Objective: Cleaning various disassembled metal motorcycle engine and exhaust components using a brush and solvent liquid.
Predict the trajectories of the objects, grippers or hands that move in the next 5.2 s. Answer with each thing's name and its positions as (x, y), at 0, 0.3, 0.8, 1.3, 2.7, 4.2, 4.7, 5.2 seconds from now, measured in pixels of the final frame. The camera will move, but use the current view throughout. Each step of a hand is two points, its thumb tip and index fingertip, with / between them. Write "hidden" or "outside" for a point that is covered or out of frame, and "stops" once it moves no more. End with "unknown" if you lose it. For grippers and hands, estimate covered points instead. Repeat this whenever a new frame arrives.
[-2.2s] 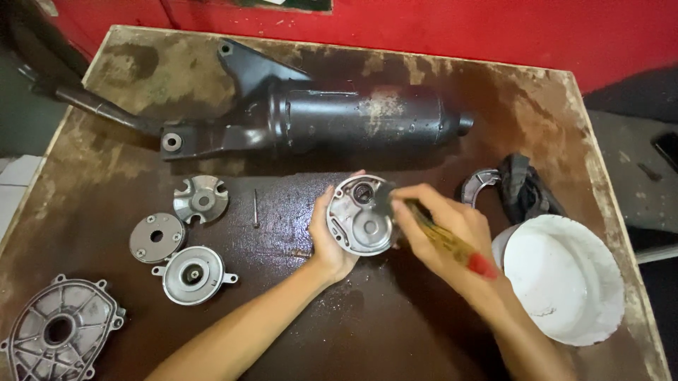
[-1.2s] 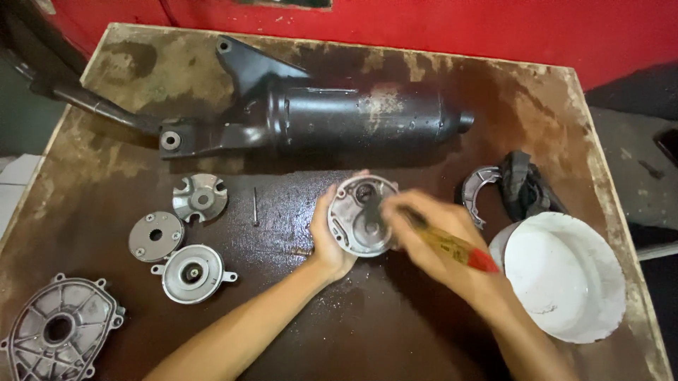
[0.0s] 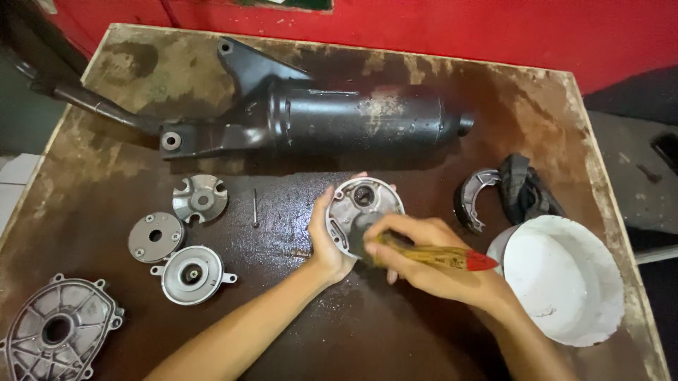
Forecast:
yellow paintbrush with red tip: (425, 253) (428, 244) (425, 250) (420, 258) (429, 243) (435, 241) (439, 232) (442, 232)
right hand: (376, 235)/(373, 229) (371, 253)/(372, 252) (374, 238)/(369, 232) (370, 235)/(367, 230) (371, 248)/(368, 246) (397, 205)/(394, 186) (404, 196)/(401, 179) (402, 200)/(398, 186)

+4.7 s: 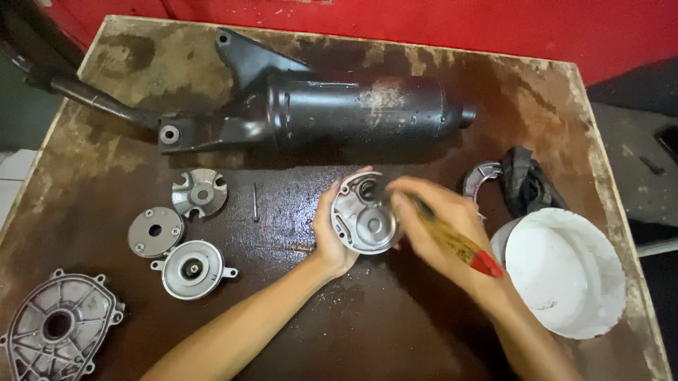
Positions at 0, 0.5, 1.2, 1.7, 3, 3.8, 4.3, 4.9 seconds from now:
right hand: (405, 194)/(402, 177) (402, 198)/(398, 184) (376, 228)/(364, 217) (381, 230)/(372, 219) (382, 231)/(370, 220) (385, 221)/(374, 209) (380, 233)/(368, 222) (398, 200)/(391, 181)

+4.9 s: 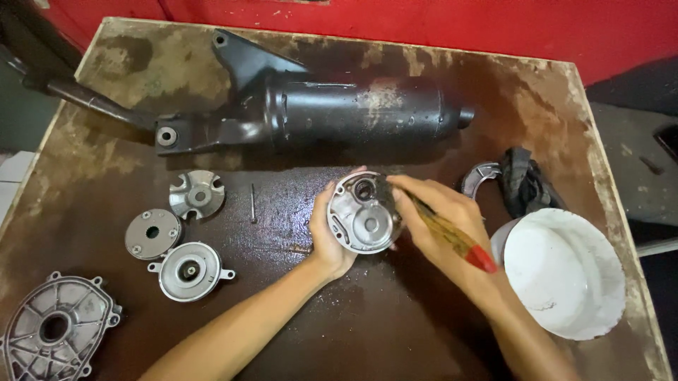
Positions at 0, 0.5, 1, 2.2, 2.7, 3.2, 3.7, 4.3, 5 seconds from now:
round silver metal housing cover: (363, 212) (369, 217) (362, 210) (368, 219) (365, 214) (368, 219) (370, 220) (374, 226) (359, 213)
yellow paintbrush with red tip: (438, 224) (441, 221) (438, 223) (439, 222) (441, 222) (439, 221) (435, 232) (427, 246) (435, 236)
left hand: (329, 184)/(369, 171) (335, 185)/(379, 174) (327, 181)/(371, 170) (334, 185)/(379, 176) (331, 185)/(373, 174) (333, 188)/(374, 175) (337, 189)/(375, 180) (340, 198)/(380, 188) (320, 189)/(357, 174)
right hand: (395, 201)/(388, 182) (395, 203)/(386, 185) (394, 211)/(386, 197) (395, 206)/(386, 190) (393, 217)/(383, 205) (386, 223)/(374, 210) (382, 218)/(386, 194) (375, 228)/(381, 219) (398, 207)/(405, 199)

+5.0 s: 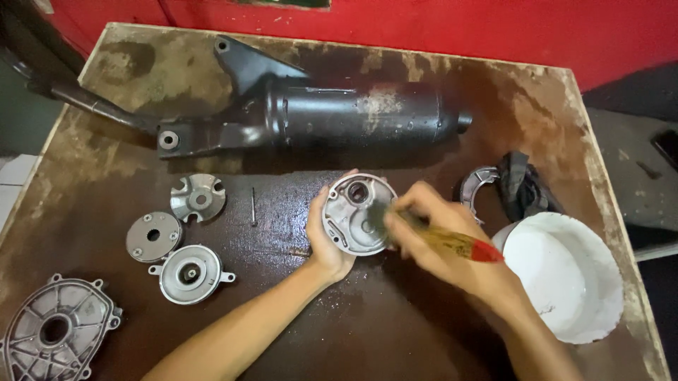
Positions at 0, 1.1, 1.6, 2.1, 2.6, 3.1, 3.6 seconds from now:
right hand: (398, 208)/(406, 199) (385, 227)/(393, 217) (389, 214)/(397, 211) (393, 206)/(400, 198) (398, 203)/(405, 194) (406, 196)/(413, 187) (404, 196)/(408, 189)

